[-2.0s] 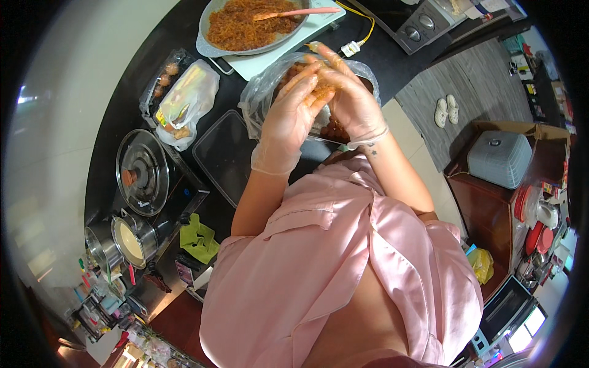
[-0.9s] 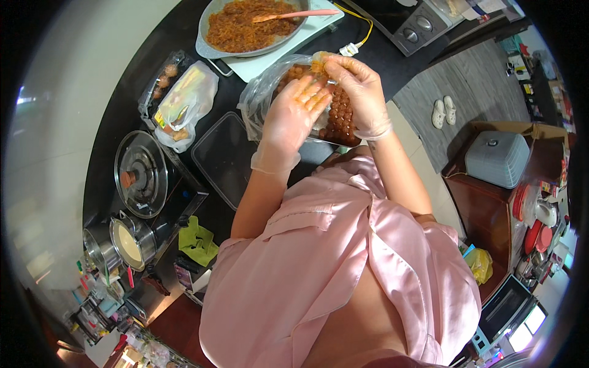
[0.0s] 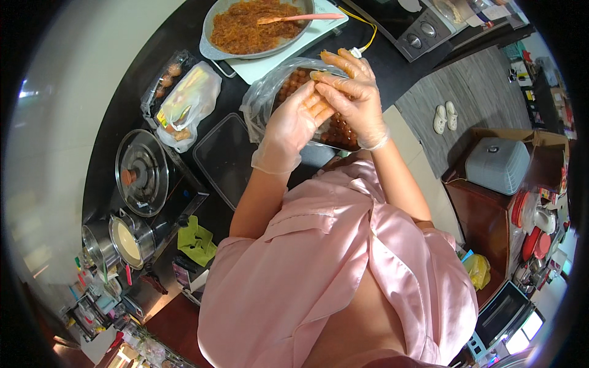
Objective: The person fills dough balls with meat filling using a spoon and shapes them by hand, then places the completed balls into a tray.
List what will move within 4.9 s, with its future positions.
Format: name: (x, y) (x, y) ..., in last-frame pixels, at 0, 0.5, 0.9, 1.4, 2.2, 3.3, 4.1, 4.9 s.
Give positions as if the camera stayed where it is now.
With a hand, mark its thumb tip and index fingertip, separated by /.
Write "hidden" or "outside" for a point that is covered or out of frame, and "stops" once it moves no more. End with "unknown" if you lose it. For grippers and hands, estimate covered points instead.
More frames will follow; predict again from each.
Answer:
left hand: (307, 81)/(322, 77) (303, 83)/(319, 76) (297, 79)/(324, 72) (302, 78)/(321, 74) (264, 81)/(317, 72) (274, 79)/(323, 76) (305, 86)/(319, 78) (275, 76)/(320, 71)
right hand: (319, 94)/(317, 73) (316, 96)/(312, 68) (317, 92)/(322, 62) (331, 75)/(324, 68) (317, 105)/(316, 72) (324, 92)/(314, 67) (323, 82)/(312, 69) (330, 68)/(320, 59)

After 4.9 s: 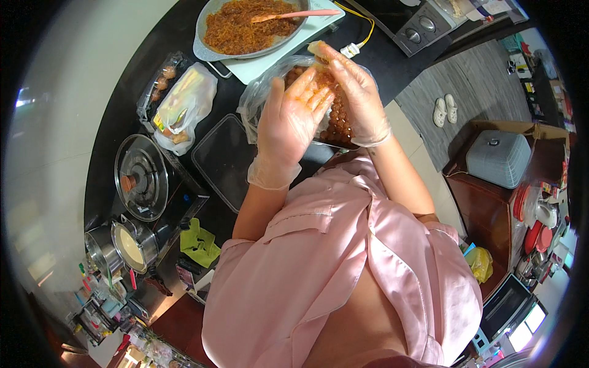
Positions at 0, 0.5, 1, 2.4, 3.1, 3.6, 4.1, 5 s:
small orange-brown filling ball: (323, 78) hidden hidden hidden (315, 89) (316, 85) (328, 85) (315, 83)
left hand: (270, 78)/(316, 69) (253, 78)/(312, 68) (259, 78)/(323, 73) (246, 86)/(308, 75) (252, 82)/(317, 75) (301, 87)/(311, 75) (266, 80)/(322, 74) (299, 84)/(314, 74)
right hand: (327, 67)/(315, 57) (321, 91)/(307, 66) (301, 122)/(297, 71) (294, 134)/(286, 79) (318, 105)/(319, 58) (335, 80)/(322, 64) (318, 93)/(318, 66) (321, 93)/(313, 62)

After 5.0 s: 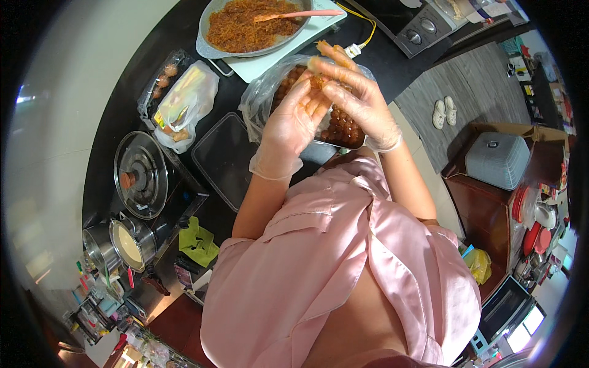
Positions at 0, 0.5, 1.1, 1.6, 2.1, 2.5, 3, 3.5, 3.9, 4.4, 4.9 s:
small orange-brown filling ball: (318, 82) (321, 87) hidden hidden hidden hidden hidden (313, 96) (316, 107) (318, 117) hidden
left hand: (302, 82)/(316, 73) (301, 86)/(316, 76) (254, 80)/(315, 67) (256, 84)/(318, 69) (261, 85)/(318, 78) (252, 83)/(310, 70) (259, 85)/(311, 76) (304, 85)/(310, 77) (321, 104)/(323, 110) (314, 106)/(316, 107) (323, 109)/(317, 103)
right hand: (324, 91)/(317, 61) (329, 70)/(317, 52) (307, 110)/(300, 80) (313, 107)/(310, 68) (307, 114)/(301, 71) (310, 114)/(305, 71) (303, 118)/(297, 71) (401, 65)/(357, 58) (413, 74)/(370, 66) (413, 75)/(373, 67) (409, 73)/(367, 66)

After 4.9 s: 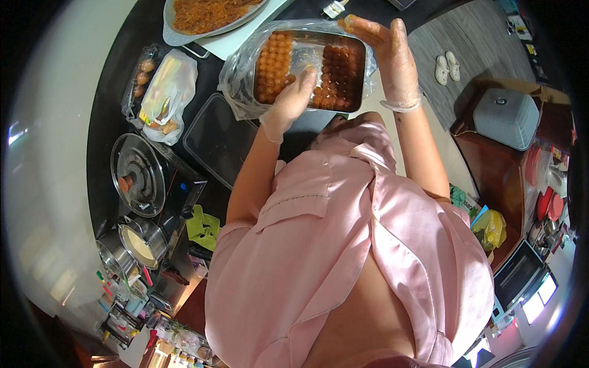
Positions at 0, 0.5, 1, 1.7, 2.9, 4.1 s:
small orange-brown filling ball: hidden hidden hidden (205, 6) outside outside
left hand: (311, 73)/(306, 68) (311, 75)/(311, 76) (259, 69)/(281, 62) (224, 67)/(246, 54) outside (190, 10)/(189, 4)
right hand: (399, 22)/(350, 21) outside/(318, 8) (213, 5)/outside (203, 10)/(208, 4) outside outside

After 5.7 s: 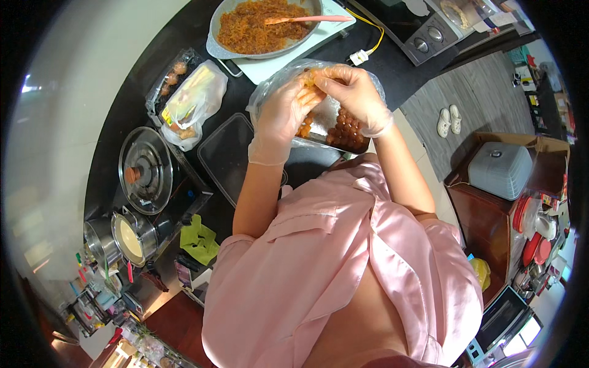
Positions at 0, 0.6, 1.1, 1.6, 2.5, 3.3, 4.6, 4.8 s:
small orange-brown filling ball: (310, 79) (314, 82) (314, 83) (321, 77) (323, 89) (321, 86) (317, 94) (325, 86)
left hand: (300, 77)/(312, 72) (297, 82)/(307, 75) (291, 84)/(309, 78) (299, 83)/(313, 77) (309, 85)/(324, 78) (303, 86)/(321, 79) (273, 79)/(330, 77) (274, 80)/(323, 78)
right hand: (316, 82)/(313, 76) (320, 98)/(322, 75) (313, 97)/(319, 79) (327, 81)/(325, 72) (322, 102)/(322, 78) (336, 83)/(322, 73) (316, 97)/(314, 85) (323, 97)/(322, 80)

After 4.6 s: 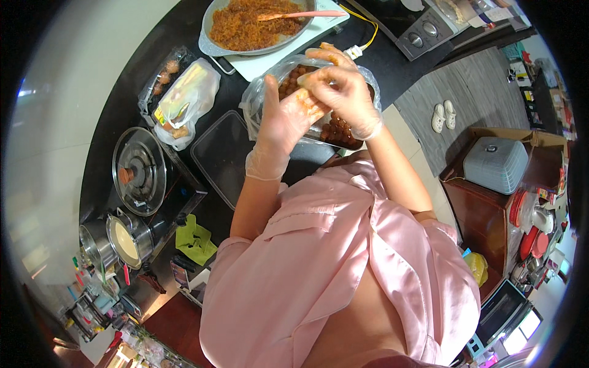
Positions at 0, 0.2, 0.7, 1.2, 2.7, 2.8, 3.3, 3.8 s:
small orange-brown filling ball: (311, 89) (319, 81) (314, 90) (319, 88) (314, 84) (321, 78) (316, 83) (310, 88)
left hand: (265, 75)/(323, 72) (267, 76)/(317, 74) (301, 86)/(319, 82) (297, 85)/(318, 79) (301, 80)/(317, 71) (299, 80)/(317, 71) (297, 80)/(313, 71) (300, 80)/(310, 70)
right hand: (310, 92)/(308, 81) (317, 92)/(316, 75) (320, 98)/(313, 82) (319, 75)/(311, 62) (315, 94)/(327, 83) (316, 92)/(327, 83) (312, 94)/(327, 85) (310, 104)/(319, 82)

